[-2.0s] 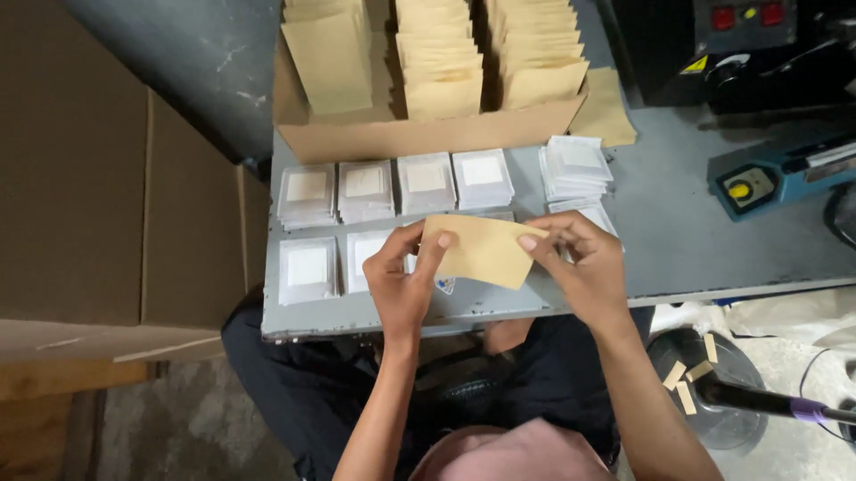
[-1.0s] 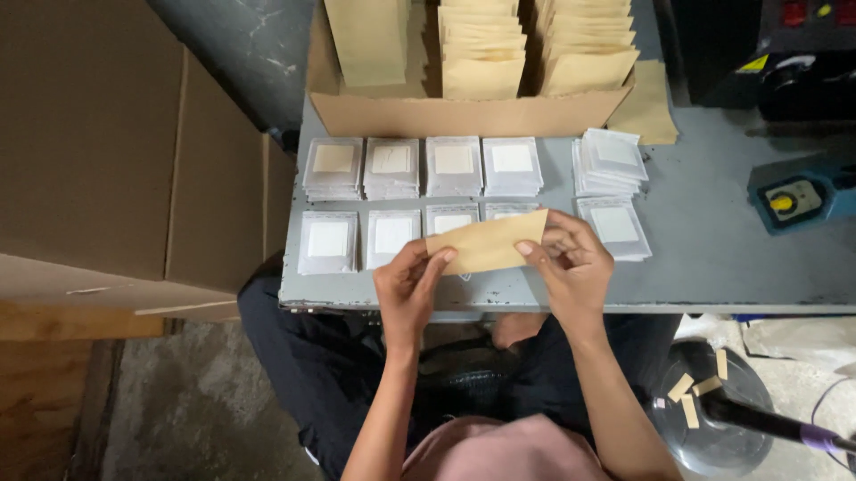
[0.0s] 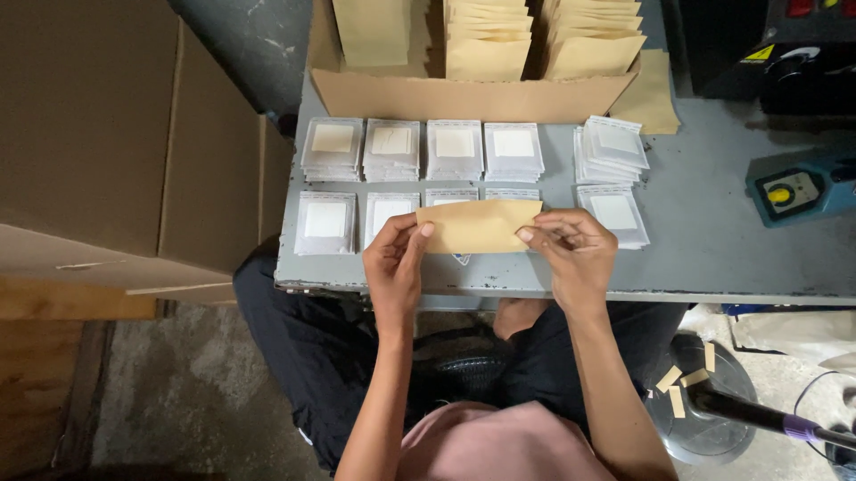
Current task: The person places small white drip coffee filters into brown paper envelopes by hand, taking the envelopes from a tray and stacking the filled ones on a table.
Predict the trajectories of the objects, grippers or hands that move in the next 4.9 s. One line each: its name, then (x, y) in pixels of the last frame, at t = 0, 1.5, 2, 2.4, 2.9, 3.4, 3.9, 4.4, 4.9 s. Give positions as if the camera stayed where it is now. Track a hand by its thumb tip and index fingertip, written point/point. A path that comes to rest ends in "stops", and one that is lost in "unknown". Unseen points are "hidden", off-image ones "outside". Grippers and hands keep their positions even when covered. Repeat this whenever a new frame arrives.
brown paper envelope: (479, 226) (490, 235) (508, 220) (491, 223) (474, 225) (464, 216) (462, 216) (476, 219) (480, 222)
white drip coffee filter: (614, 215) (614, 215) (614, 215) (614, 215) (614, 215) (614, 215) (630, 214) (558, 248) (551, 244)
left hand: (427, 225)/(432, 217) (444, 237)/(441, 209) (456, 245)/(449, 223) (476, 241)/(392, 186) (502, 237)/(418, 176) (481, 216)/(410, 169) (477, 212)/(409, 171) (468, 206)/(424, 178) (499, 218)/(422, 182)
right hand: (517, 228)/(537, 219) (538, 234)/(518, 228) (566, 223)/(545, 202) (503, 276)/(511, 233) (494, 280)/(498, 250) (607, 231)/(649, 216) (627, 231)/(668, 229) (562, 252)/(578, 252) (534, 243)/(550, 231)

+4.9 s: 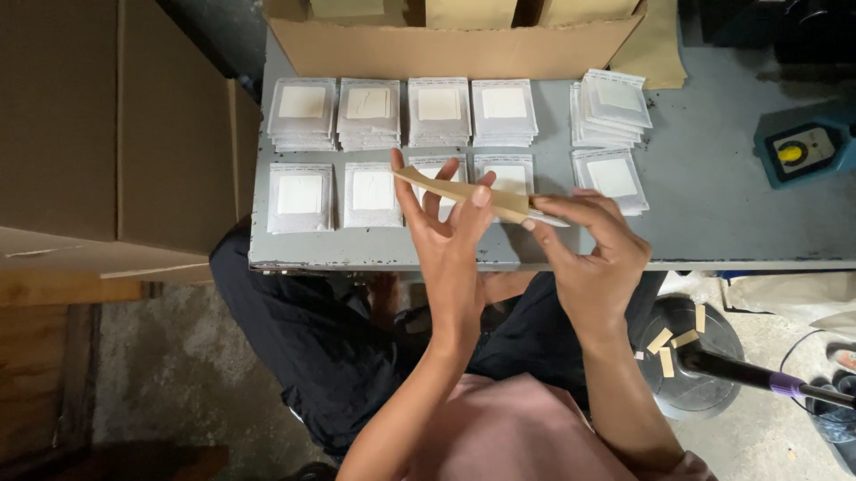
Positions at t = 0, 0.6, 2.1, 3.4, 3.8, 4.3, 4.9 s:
brown paper envelope: (463, 194) (461, 195) (483, 213) outside outside outside outside
left hand: (483, 190)/(396, 149) (448, 185)/(404, 156) (442, 166)/(451, 162) outside outside outside outside
right hand: (525, 215)/(542, 201) (539, 235)/(568, 207) (571, 141)/(500, 140) outside outside outside outside

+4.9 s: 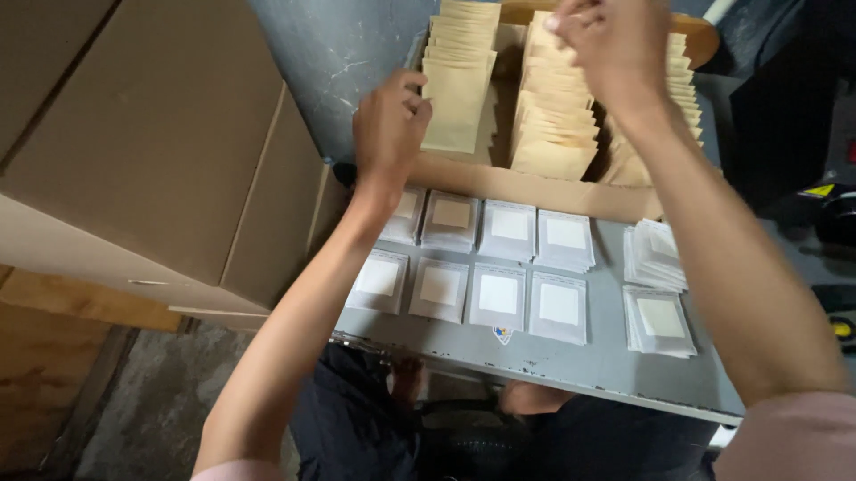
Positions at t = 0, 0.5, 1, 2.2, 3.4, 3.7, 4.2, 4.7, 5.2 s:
brown paper envelope: (705, 206) (705, 206) (705, 206) (570, 312) (518, 301) (516, 303) (523, 312) (530, 321) (555, 303)
left hand: (430, 101)/(427, 83) (468, 164)/(471, 144) (533, 230)/(529, 213) (552, 298)/(546, 267) (483, 301)/(478, 294) (484, 299)/(481, 287) (480, 306)/(478, 300) (492, 311)/(489, 302) (503, 320)/(498, 302)
right hand: (554, 18)/(555, 20) (766, 156)/(769, 152) (707, 225)/(723, 248) (627, 321)/(627, 315) (573, 320)/(603, 287) (573, 320)/(595, 315) (581, 320)/(576, 323) (579, 321)/(574, 340) (618, 311)/(593, 318)

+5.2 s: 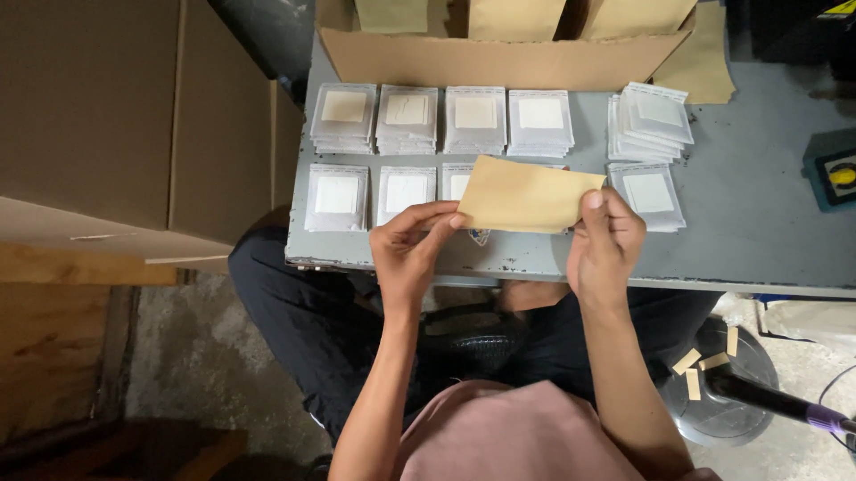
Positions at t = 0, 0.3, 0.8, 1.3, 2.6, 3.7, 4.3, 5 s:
brown paper envelope: (530, 196) (528, 197) (514, 184) (472, 189) (473, 176) (444, 175) (446, 188) (477, 203)
white drip coffee filter: (649, 195) (649, 195) (649, 195) (649, 195) (638, 190) (539, 210) (529, 207) (517, 204)
left hand: (466, 222)/(458, 203) (466, 216)/(455, 193) (456, 212)/(390, 155) (495, 207)/(421, 135) (482, 183)/(428, 136) (431, 171)/(404, 147) (451, 186)/(391, 163) (434, 176)/(437, 175)
right hand: (596, 194)/(570, 206) (598, 202)/(570, 206) (560, 222)/(548, 201) (496, 252)/(490, 221) (630, 212)/(686, 197) (541, 214)/(551, 206) (524, 215)/(547, 192) (502, 239)/(576, 162)

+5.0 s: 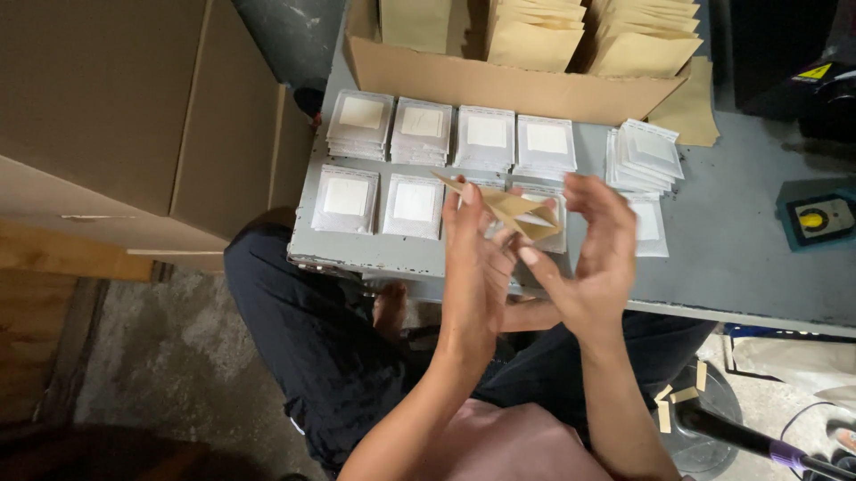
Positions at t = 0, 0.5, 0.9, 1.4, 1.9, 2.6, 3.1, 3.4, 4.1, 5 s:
brown paper envelope: (500, 208) (522, 230) (470, 195) (493, 184) outside outside outside outside stops
brown paper envelope: (690, 107) (690, 107) (690, 107) (690, 107) (690, 107) (690, 107) (690, 107) (690, 107) (690, 107) (704, 88)
left hand: (472, 175)/(458, 181) (519, 203)/(506, 171) (423, 149)/(429, 137) (478, 166)/(471, 151) outside outside outside outside outside (478, 84)/(496, 66)
right hand: (520, 245)/(596, 177) (530, 218)/(536, 199) (486, 251)/(474, 257) (519, 158)/(531, 145) outside outside outside outside outside (737, 113)/(747, 104)

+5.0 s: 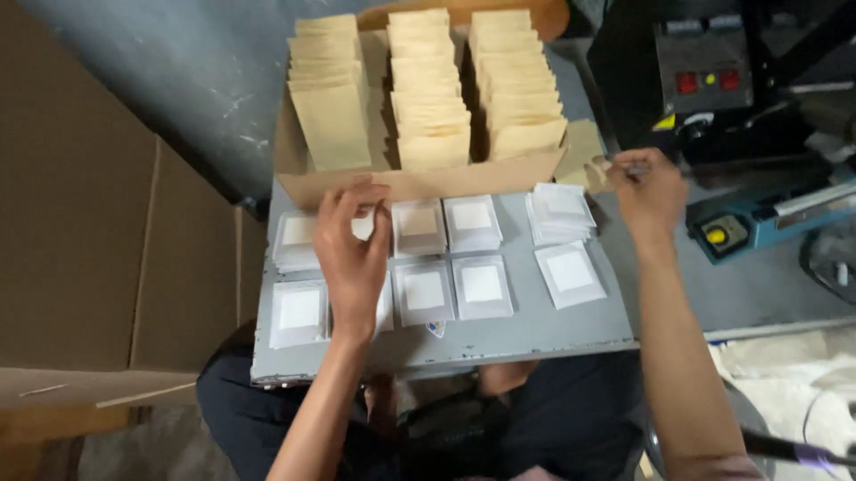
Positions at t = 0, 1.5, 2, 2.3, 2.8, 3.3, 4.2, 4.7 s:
brown paper envelope: (583, 155) (481, 283) (451, 296) (455, 301) (451, 276) (442, 297) (440, 303) (439, 303)
left hand: (379, 209)/(387, 195) (447, 289)/(444, 274) (407, 310)/(391, 281) (426, 313)/(388, 266) (430, 313)/(404, 279) (394, 303)/(401, 296) (386, 298)/(401, 295) (386, 300)/(399, 295)
right hand: (615, 169)/(619, 162) (522, 274)/(533, 246) (511, 286)/(494, 290) (485, 299)/(525, 247) (485, 295)/(504, 265) (487, 293)/(497, 273) (483, 299)/(505, 270) (485, 302)/(495, 289)

